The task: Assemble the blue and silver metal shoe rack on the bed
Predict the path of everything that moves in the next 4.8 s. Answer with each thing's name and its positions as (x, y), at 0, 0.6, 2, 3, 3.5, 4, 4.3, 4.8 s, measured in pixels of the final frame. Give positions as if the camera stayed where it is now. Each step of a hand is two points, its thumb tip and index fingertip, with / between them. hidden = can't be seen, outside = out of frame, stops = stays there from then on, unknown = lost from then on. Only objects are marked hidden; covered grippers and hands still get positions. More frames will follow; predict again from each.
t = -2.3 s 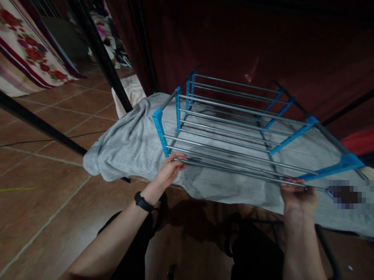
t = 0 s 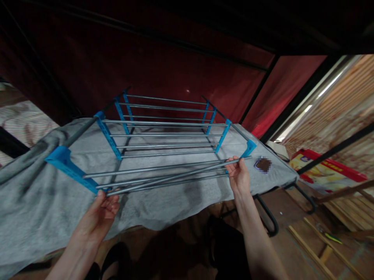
left hand: (106, 195)/(106, 194) (98, 196)/(99, 193) (111, 197)/(110, 189) (106, 193)/(106, 191) (105, 192)/(106, 191) (106, 192)/(107, 190) (107, 194)/(106, 190) (110, 195)/(109, 188)
right hand: (242, 159)/(235, 159) (237, 154)/(231, 153) (236, 152)/(234, 152) (253, 156)/(244, 158) (253, 156)/(243, 157) (239, 151)/(234, 151) (236, 150)/(233, 151) (235, 150)/(233, 149)

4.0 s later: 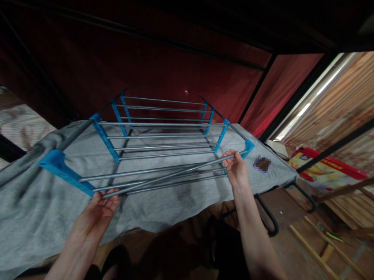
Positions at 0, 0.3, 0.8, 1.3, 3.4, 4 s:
silver metal rod: (185, 171) (185, 170) (185, 170) (186, 170) (193, 174) (189, 182)
right hand: (237, 151)/(232, 152) (234, 151)/(231, 151) (233, 150)/(231, 149) (233, 149)/(233, 149) (253, 150)/(243, 157) (247, 167)/(239, 166)

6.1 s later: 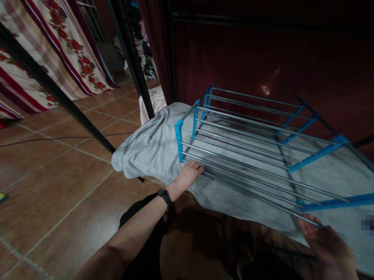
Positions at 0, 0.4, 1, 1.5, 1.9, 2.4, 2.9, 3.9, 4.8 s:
silver metal rod: (252, 194) (261, 201) (262, 200) (255, 198) (253, 196) (251, 194) (251, 195) (248, 192) (248, 192)
left hand: (200, 173)/(203, 173) (205, 181)/(209, 181) (206, 181)/(214, 180) (203, 180)/(212, 179) (206, 181)/(208, 179) (204, 177)/(205, 178) stops

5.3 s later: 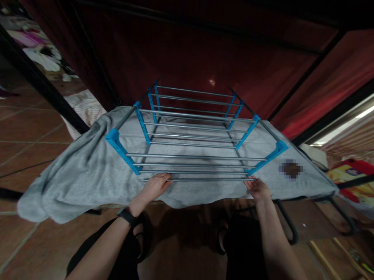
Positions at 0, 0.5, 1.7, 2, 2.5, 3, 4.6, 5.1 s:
silver metal rod: (209, 180) (209, 178) (208, 178) (208, 178) (210, 181) (209, 180) (214, 185) (204, 182)
left hand: (171, 182)/(171, 182) (171, 181)/(172, 179) (170, 181)/(171, 181) (171, 182)/(170, 182) (172, 183)/(171, 183) (170, 186)/(174, 182) (172, 187)/(176, 185) (154, 184)/(153, 178)

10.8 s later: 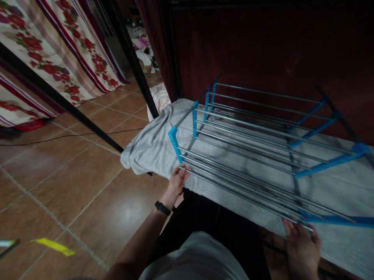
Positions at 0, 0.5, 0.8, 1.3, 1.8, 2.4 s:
right hand: (310, 230)/(308, 229) (300, 224)/(309, 230) (300, 223)/(310, 230) (297, 222)/(308, 229) (299, 223)/(310, 227) (301, 223)/(310, 225)

